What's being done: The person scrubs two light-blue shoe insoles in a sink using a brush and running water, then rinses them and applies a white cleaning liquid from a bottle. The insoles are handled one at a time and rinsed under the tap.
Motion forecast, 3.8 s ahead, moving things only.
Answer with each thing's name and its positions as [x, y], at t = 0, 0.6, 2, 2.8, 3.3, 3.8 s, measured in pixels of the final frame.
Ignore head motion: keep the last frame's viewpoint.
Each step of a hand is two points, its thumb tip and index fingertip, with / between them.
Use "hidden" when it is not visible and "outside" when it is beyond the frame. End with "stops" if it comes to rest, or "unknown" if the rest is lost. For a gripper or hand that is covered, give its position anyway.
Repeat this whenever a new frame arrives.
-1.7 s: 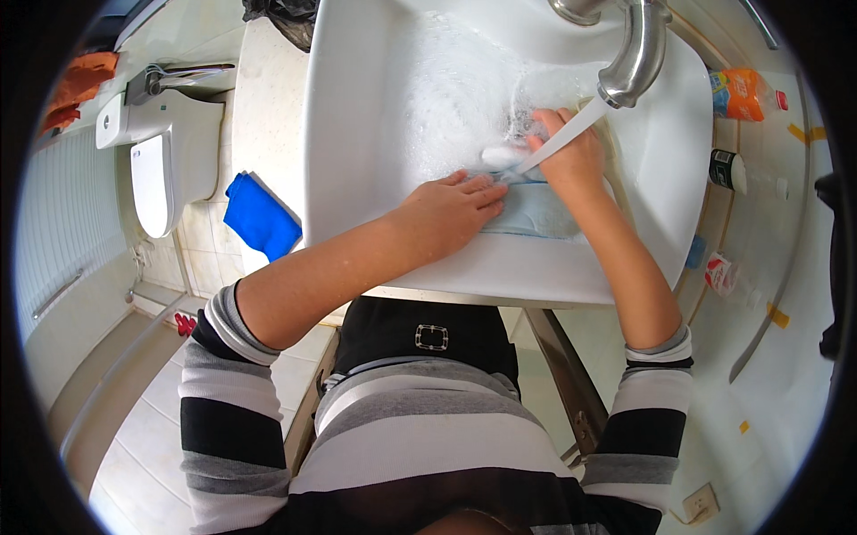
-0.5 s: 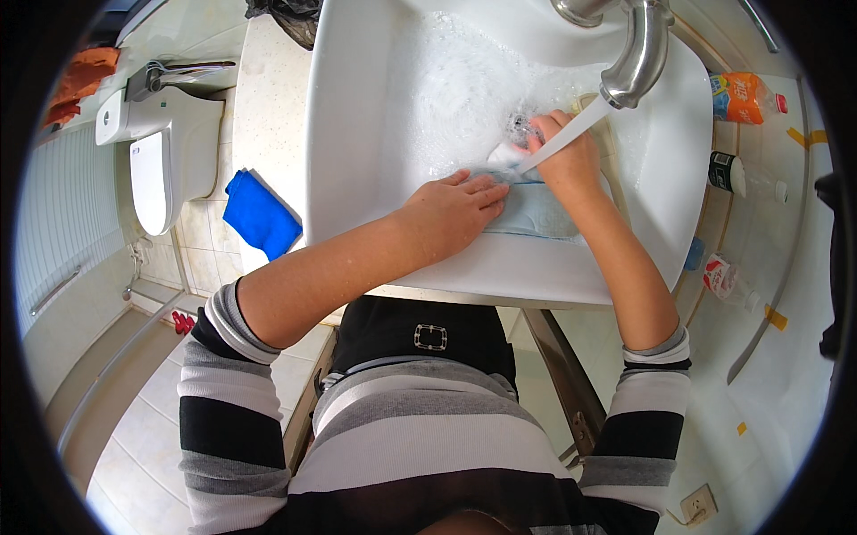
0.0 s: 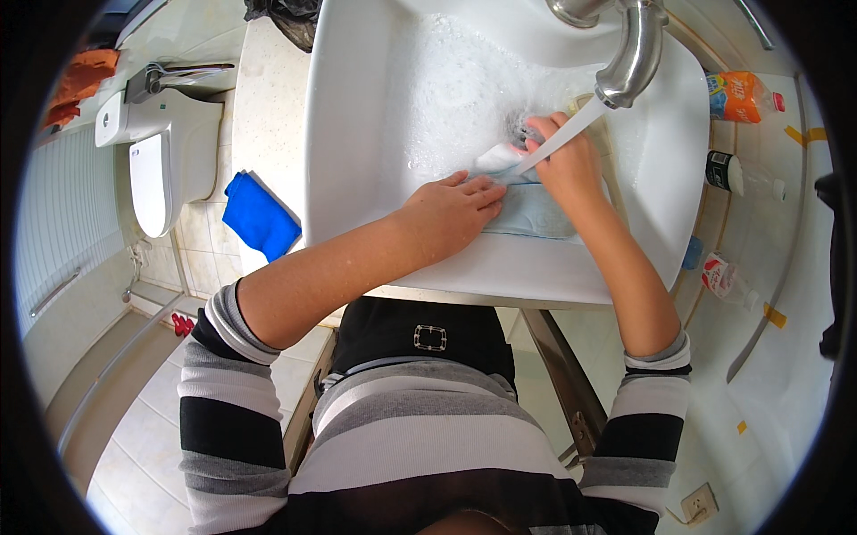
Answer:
light-blue shoe insole: [516, 213] [519, 215] [531, 213] [523, 208] [500, 192] [424, 95]
light-blue shoe insole: hidden hidden [566, 175] [550, 169] [539, 166] [537, 189]
metal faucet lever: [754, 24] [754, 24] outside [737, 29] stops
left hand: [470, 222]/[494, 205] [475, 216]/[493, 204] [558, 132]/[554, 155] [481, 221]/[499, 184] [458, 191]/[468, 170] [396, 123]/[394, 90]
right hand: [532, 142]/[532, 125] [529, 172]/[527, 169] [743, 21]/[674, 10] [568, 212]/[574, 183] [570, 192]/[568, 157] [588, 207]/[598, 192]

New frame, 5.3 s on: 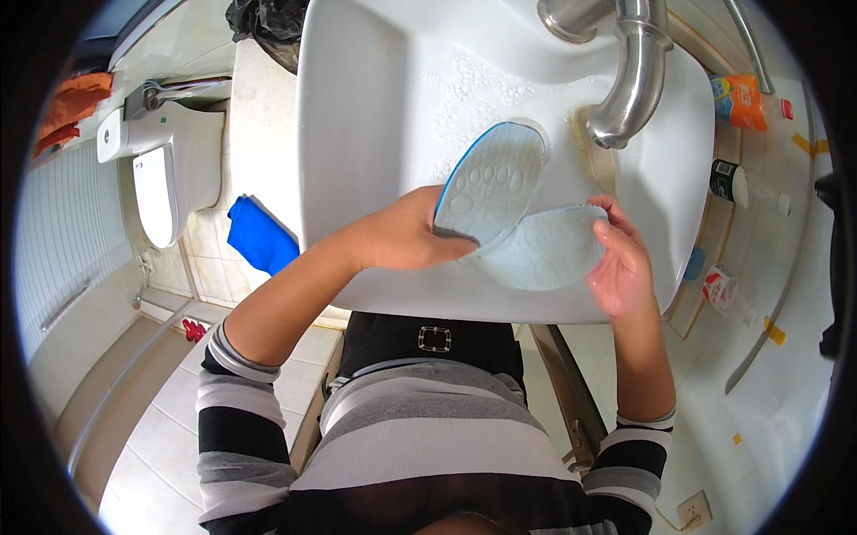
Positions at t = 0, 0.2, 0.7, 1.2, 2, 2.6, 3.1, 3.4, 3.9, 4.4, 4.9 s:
light-blue shoe insole: [485, 190] [468, 187] [446, 191] [454, 193] [465, 180] [478, 194] [536, 179] stops
light-blue shoe insole: [533, 250] [519, 225] [523, 226] [525, 229] [530, 219] [541, 222] stops
beige scrub brush: [600, 166] [600, 166] [600, 166] [600, 166] [600, 166] [633, 146] [631, 163] [601, 162] stops
clear green-label bottle of white cleaner: [737, 185] [737, 185] [737, 185] [737, 185] [737, 185] [737, 185] [737, 185] [737, 185] [737, 185] [731, 181] [733, 272]
white and green bottle cap: [783, 203] [783, 203] [783, 203] [783, 203] [783, 203] [783, 203] [783, 203] [783, 203] [783, 203] [765, 188] [741, 241]
left hand: [470, 253]/[485, 212] [453, 239]/[469, 203] [443, 253]/[458, 221] [442, 259]/[459, 226] [437, 193]/[448, 158] [452, 184]/[484, 163] [494, 203]/[521, 180] [489, 221]/[512, 202] [605, 226]/[609, 221] [657, 222]/[660, 211] [721, 310]/[770, 209]
right hand: [603, 219]/[588, 203] [579, 195]/[571, 191] [528, 161]/[531, 149] [569, 140]/[547, 152] [591, 217]/[596, 192] [637, 189]/[645, 150] [635, 214]/[645, 175] [602, 220]/[611, 182] [685, 213]/[705, 200] [711, 160]/[734, 181] [692, 293]/[739, 242]

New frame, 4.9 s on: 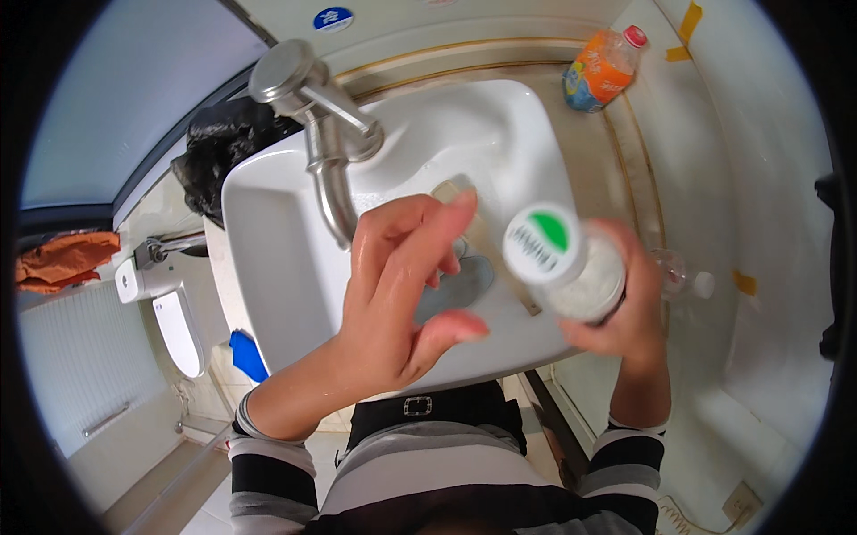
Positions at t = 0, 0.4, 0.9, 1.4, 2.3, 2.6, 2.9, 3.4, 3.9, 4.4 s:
light-blue shoe insole: [404, 270] [404, 270] [404, 270] [404, 270] [414, 276] [369, 285] [337, 274] [353, 271] stops
clear green-label bottle of white cleaner: [578, 272] [471, 341] [456, 312] [477, 300] [481, 294] [471, 295] [448, 290] [411, 262] [399, 255] [398, 258]
white and green bottle cap: [541, 242] [325, 361] [340, 319] [319, 302] [349, 313] [280, 312] [298, 341] [327, 336] hidden hidden
left hand: [490, 332]/[475, 209] [418, 384]/[403, 330] [399, 323]/[377, 302] [389, 315]/[371, 294] [406, 315]/[387, 313] [337, 317]/[352, 303] [353, 342]/[343, 338] [380, 344]/[363, 327] stops
right hand: [568, 309]/[589, 232] [506, 362]/[486, 304] [494, 330]/[478, 281] [503, 327]/[497, 270] [507, 317]/[500, 264] [499, 319]/[489, 265] [481, 311]/[465, 262] [440, 286]/[424, 237] [429, 279]/[414, 231] [433, 285]/[419, 236]

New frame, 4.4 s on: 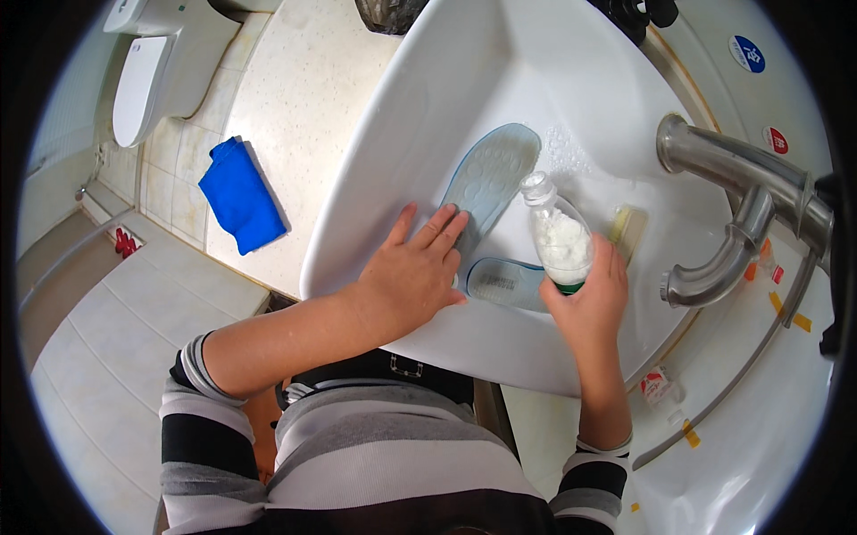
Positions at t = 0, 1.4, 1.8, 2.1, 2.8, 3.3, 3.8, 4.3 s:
light-blue shoe insole: [483, 189] [482, 188] [483, 187] [485, 186] [483, 189] [514, 196] stops
clear green-label bottle of white cleaner: [560, 238] [559, 236] [563, 234] [564, 234] [577, 303] [554, 339] [572, 354] [595, 374]
white and green bottle cap: hidden hidden hidden hidden [455, 282] [548, 365] [602, 397] [640, 414]
left hand: [456, 298]/[438, 263] [452, 296]/[431, 263] [451, 297]/[432, 265] [450, 298]/[431, 264] [459, 296]/[449, 260] [550, 402]/[558, 343] [581, 416]/[633, 378] [604, 433]/[651, 427]
right hand: [554, 280]/[591, 237] [546, 276]/[590, 236] [552, 275]/[593, 236] [552, 275]/[594, 236] [551, 320]/[601, 276] [529, 354]/[584, 317] [552, 373]/[606, 336] [570, 399]/[616, 356]

